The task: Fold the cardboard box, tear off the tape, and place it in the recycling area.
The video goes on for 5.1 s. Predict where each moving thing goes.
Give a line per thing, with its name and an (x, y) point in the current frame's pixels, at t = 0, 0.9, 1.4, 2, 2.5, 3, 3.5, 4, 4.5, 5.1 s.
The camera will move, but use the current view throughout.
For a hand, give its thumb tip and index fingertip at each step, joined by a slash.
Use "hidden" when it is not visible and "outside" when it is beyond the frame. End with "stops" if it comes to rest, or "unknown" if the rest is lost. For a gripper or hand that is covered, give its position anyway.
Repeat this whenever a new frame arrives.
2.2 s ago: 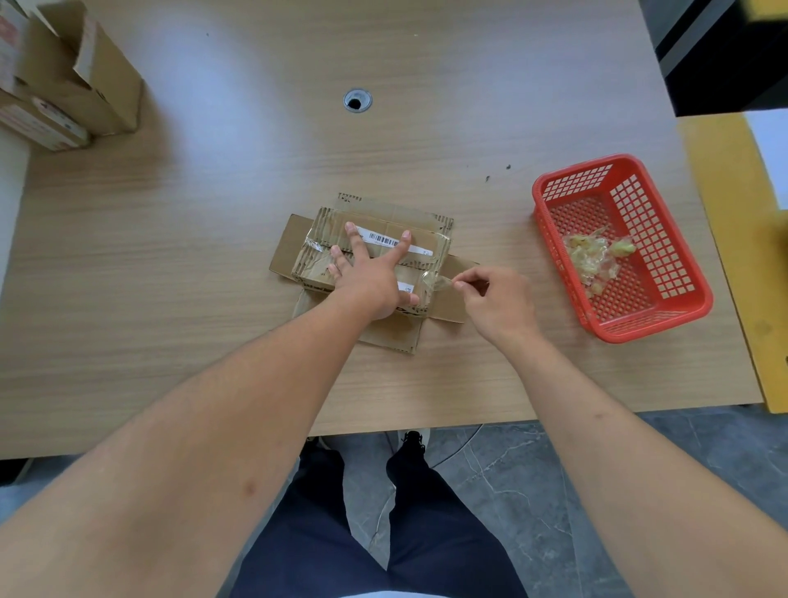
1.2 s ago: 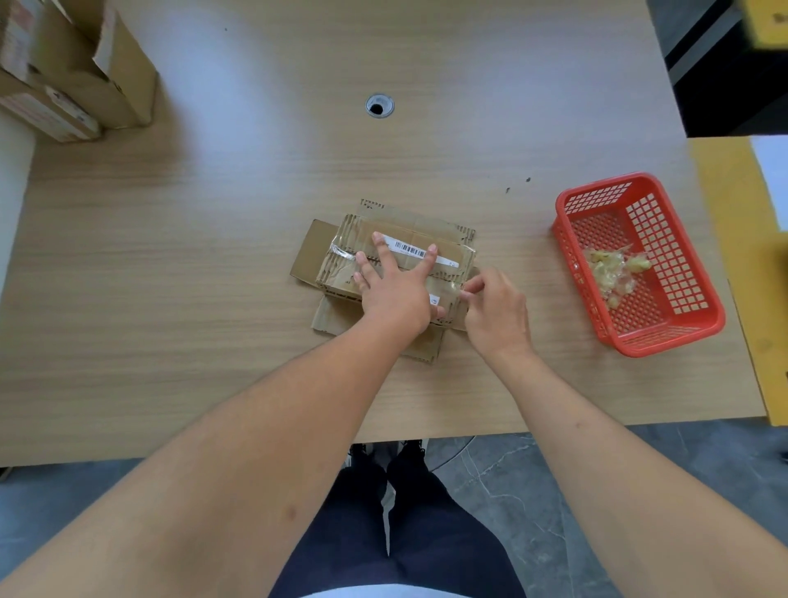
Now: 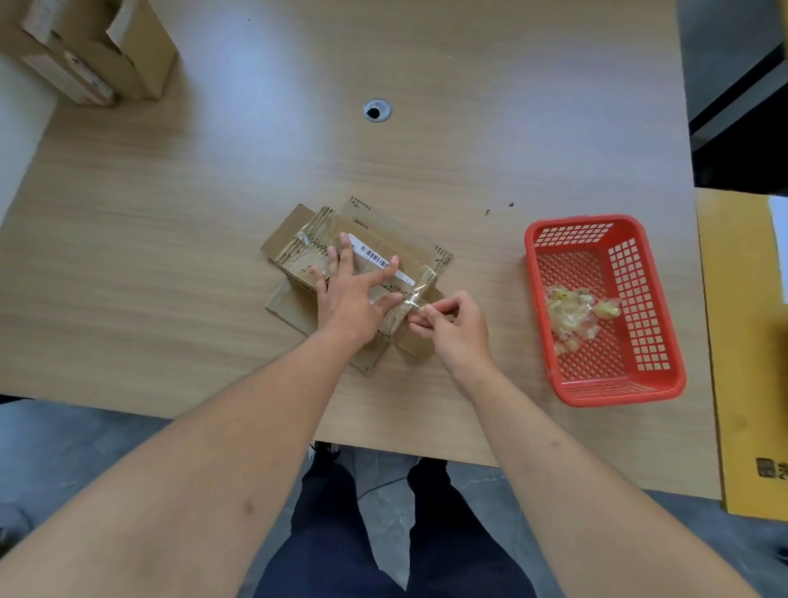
brown cardboard box with barcode label: (359, 276) (357, 274) (356, 273) (358, 272) (360, 273) (362, 275) (366, 273) (368, 273) (370, 273) (391, 278)
short strip of clear tape: (414, 302) (409, 299) (421, 297) (435, 282) (432, 288) (438, 291) (434, 295) (437, 294) (437, 282) (567, 304)
left hand: (400, 293)/(397, 262) (401, 294)/(398, 261) (410, 307)/(399, 262) (415, 311)/(401, 262) (414, 314)/(399, 278) (412, 314)/(402, 269) (400, 322)/(404, 270) (401, 321)/(404, 269) (406, 319)/(409, 268) (432, 317)/(429, 268)
right hand: (432, 311)/(437, 312) (419, 299)/(413, 292) (422, 293)/(422, 296) (442, 284)/(442, 287) (424, 294)/(452, 275) (446, 288)/(449, 287) (434, 291)/(431, 288) (441, 295)/(446, 291) (433, 280)/(439, 281) (574, 298)/(575, 296)

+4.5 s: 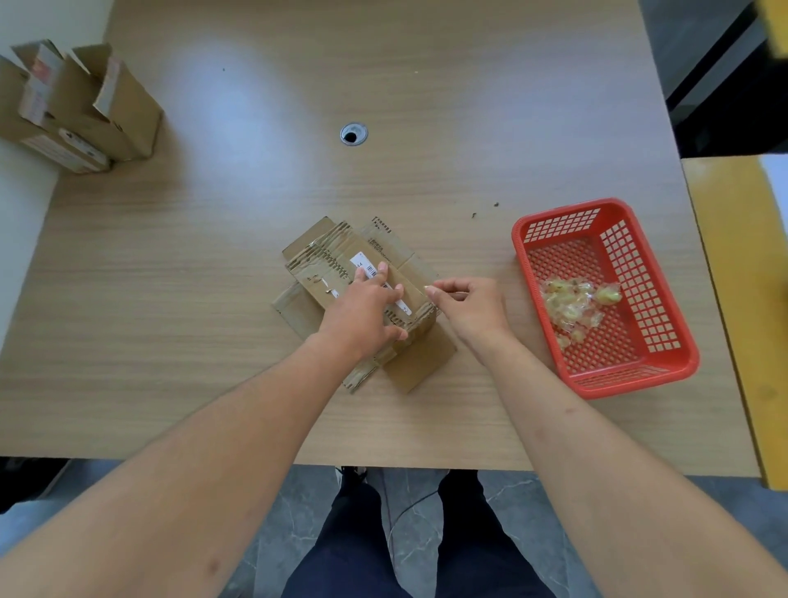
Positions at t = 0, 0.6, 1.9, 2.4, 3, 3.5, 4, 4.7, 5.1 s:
brown cardboard box with barcode label: (363, 292) (384, 294) (398, 303) (389, 307) (374, 317) (377, 300) (362, 266) (334, 293) (335, 294)
short strip of clear tape: (430, 292) (562, 296) hidden hidden hidden hidden hidden hidden hidden
long strip of clear tape: (320, 252) (320, 252) (320, 252) (320, 252) (320, 252) (320, 252) (320, 252) (396, 305) (399, 309)
left hand: (405, 332)/(401, 282) (429, 327)/(421, 280) (441, 341)/(438, 288) (432, 351)/(407, 282) (368, 338)/(372, 295) (320, 309)/(349, 279) (340, 290)/(341, 268) (370, 313)/(373, 259) (376, 312)/(376, 259)
right hand: (426, 291)/(432, 290) (568, 289)/(570, 287) (487, 295)/(479, 281) (428, 341)/(441, 338) (395, 346)/(416, 318) (350, 309)/(389, 279) (371, 292)/(385, 268) (391, 301)/(398, 297) (394, 305)/(398, 305)

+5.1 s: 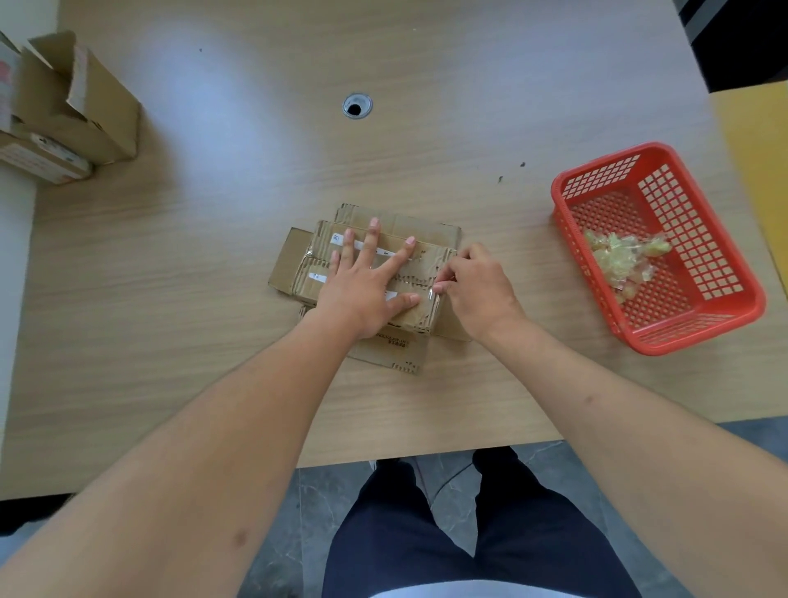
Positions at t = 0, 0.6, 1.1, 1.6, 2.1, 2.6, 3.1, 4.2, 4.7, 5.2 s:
brown cardboard box with barcode label: (372, 280) (374, 279) (375, 280) (375, 282) (372, 284) (373, 284) (374, 277) (401, 285) (400, 292) (401, 294)
long strip of clear tape: (432, 289) (435, 290) (444, 292) (449, 295) (448, 295) (437, 298) (408, 286) (384, 288) (399, 264) (395, 278)
left hand: (418, 294)/(411, 237) (420, 292)/(412, 236) (419, 294)/(413, 235) (418, 294)/(413, 235) (419, 295)/(411, 236) (433, 311)/(417, 239) (404, 328)/(399, 222) (391, 330)/(366, 249) (384, 339)/(371, 254) (385, 337)/(378, 260)
right hand: (436, 284)/(440, 283) (441, 294)/(439, 292) (443, 299)/(445, 284) (462, 293)/(453, 290) (452, 297)/(445, 287) (447, 283)/(439, 288) (423, 285)/(429, 285) (405, 298)/(395, 295) (419, 255)/(413, 253) (405, 282)/(405, 282)

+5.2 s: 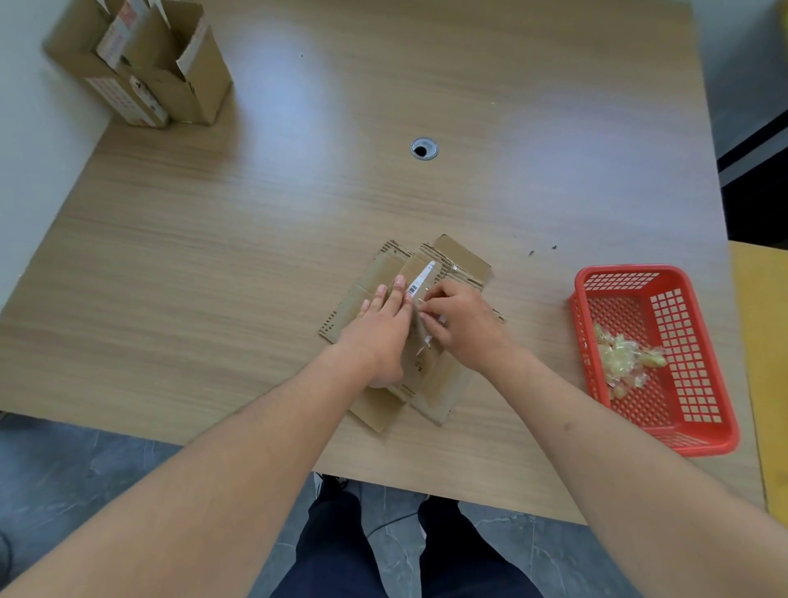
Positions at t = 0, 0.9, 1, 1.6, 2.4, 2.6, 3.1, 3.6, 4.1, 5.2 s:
brown cardboard box with barcode label: (416, 327) (414, 324) (416, 325) (416, 324) (416, 324) (417, 323) (415, 324) (404, 315) (401, 296) (397, 295)
long strip of clear tape: (422, 311) (437, 292) (435, 292) (443, 286) (434, 295) (455, 271) (454, 275) (465, 274) (461, 282) (460, 274)
left hand: (390, 361)/(406, 289) (435, 360)/(406, 284) (435, 360)/(407, 285) (437, 361)/(408, 286) (437, 361)/(408, 286) (438, 361)/(409, 284) (436, 363)/(409, 287) (387, 352)/(434, 284) (365, 316)/(440, 271) (411, 324)/(435, 267)
right hand: (424, 317)/(424, 317) (452, 284)/(456, 291) (449, 302)/(449, 306) (448, 294)/(446, 278) (435, 303)/(436, 298) (460, 276)/(461, 277) (444, 285)/(445, 265) (478, 271)/(478, 272) (479, 281)/(482, 281) (462, 278)/(469, 271)

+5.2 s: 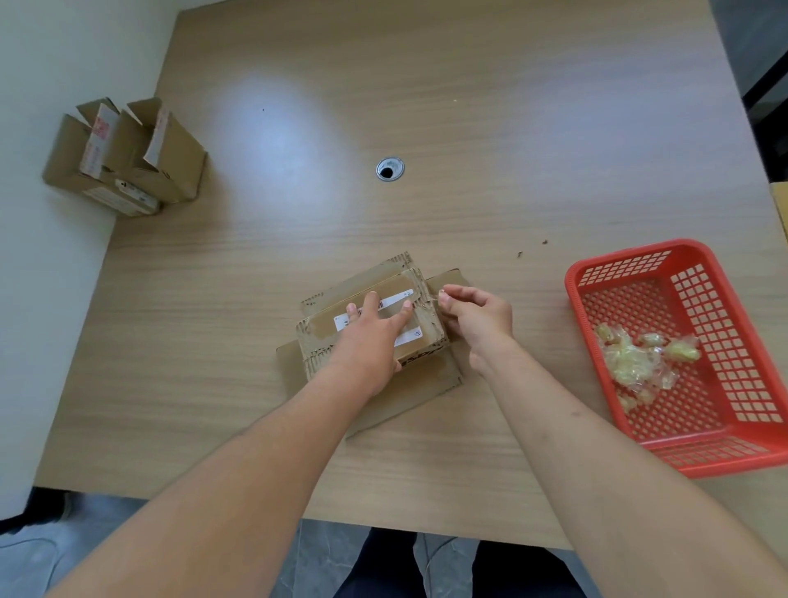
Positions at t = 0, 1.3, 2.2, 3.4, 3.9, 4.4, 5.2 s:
brown cardboard box with barcode label: (373, 335) (456, 360) (462, 369) (457, 360) (406, 358) (399, 358) (406, 353)
long strip of clear tape: (436, 300) (614, 331) hidden hidden hidden hidden hidden
left hand: (392, 362)/(407, 298) (470, 396)/(492, 337) (411, 400)/(386, 377) (380, 405)/(387, 387) (322, 333)/(290, 321) (333, 330)/(318, 298) (394, 360)/(386, 321)
right hand: (439, 303)/(444, 295) (612, 324)/(619, 319) (522, 349)/(532, 372) (506, 332)/(538, 271) (483, 338)/(507, 280) (458, 340)/(470, 300) (418, 366)/(428, 318)

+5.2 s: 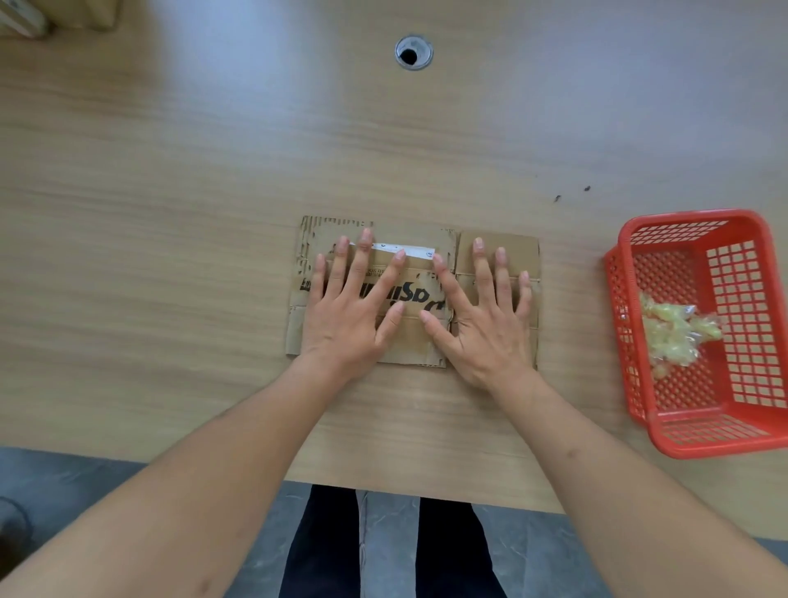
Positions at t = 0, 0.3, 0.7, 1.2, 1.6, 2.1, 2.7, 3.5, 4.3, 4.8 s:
brown cardboard box with barcode label: (414, 296) (413, 294) (417, 300) (416, 316) (410, 319) hidden hidden outside outside outside
left hand: (398, 303)/(394, 254) (363, 304)/(337, 247) (374, 318)/(336, 271) (343, 355)/(306, 289) (266, 351)/(214, 224) unknown
right hand: (427, 314)/(448, 257) (432, 313)/(465, 249) (462, 319)/(508, 265) (491, 352)/(525, 271) (516, 405)/(649, 295) unknown

